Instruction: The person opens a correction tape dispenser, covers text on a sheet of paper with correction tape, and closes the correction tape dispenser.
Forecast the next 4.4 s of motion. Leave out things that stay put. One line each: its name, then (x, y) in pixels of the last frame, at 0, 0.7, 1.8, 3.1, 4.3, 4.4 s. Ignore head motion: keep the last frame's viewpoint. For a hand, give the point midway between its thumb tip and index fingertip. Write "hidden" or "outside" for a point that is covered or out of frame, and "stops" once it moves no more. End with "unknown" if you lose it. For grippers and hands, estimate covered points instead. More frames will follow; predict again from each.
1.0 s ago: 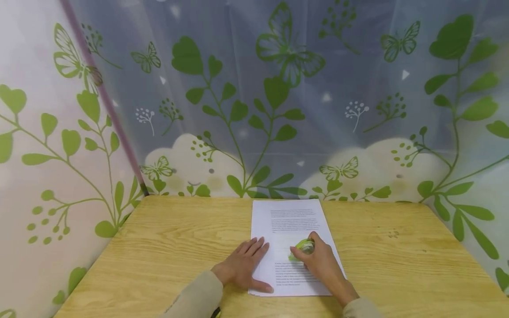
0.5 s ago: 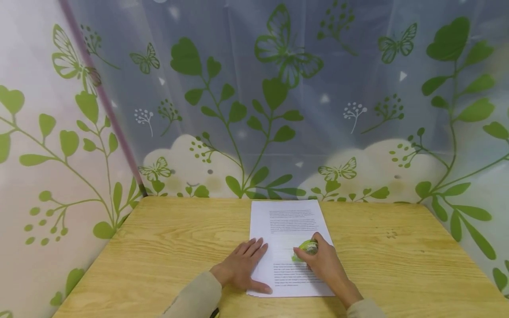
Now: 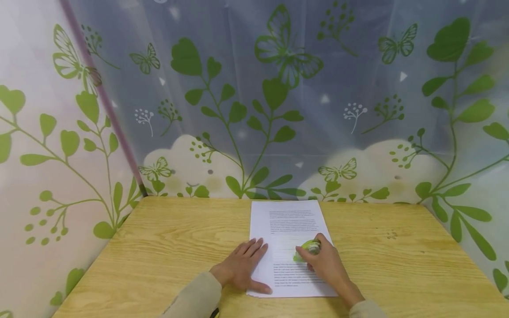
green correction tape dispenser: (309, 250) (308, 250) (310, 251) (314, 236) (304, 237) (305, 236)
right hand: (302, 242) (302, 243) (303, 245) (311, 226) (303, 229) (304, 228)

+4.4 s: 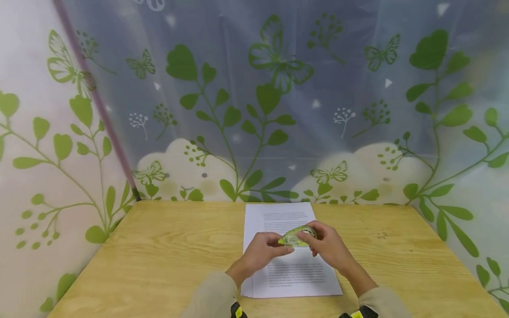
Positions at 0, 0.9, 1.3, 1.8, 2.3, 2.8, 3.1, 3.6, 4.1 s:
green correction tape dispenser: (297, 237) (295, 237) (293, 232) (290, 232) (297, 227) (315, 218) (328, 218) (338, 234) (339, 243)
left hand: (290, 243) (279, 239) (277, 236) (275, 235) (270, 231) (255, 228) (250, 224) (246, 226) (241, 227)
right hand: (297, 229) (295, 229) (293, 228) (291, 228) (298, 222) (313, 215) (323, 216) (334, 233) (335, 243)

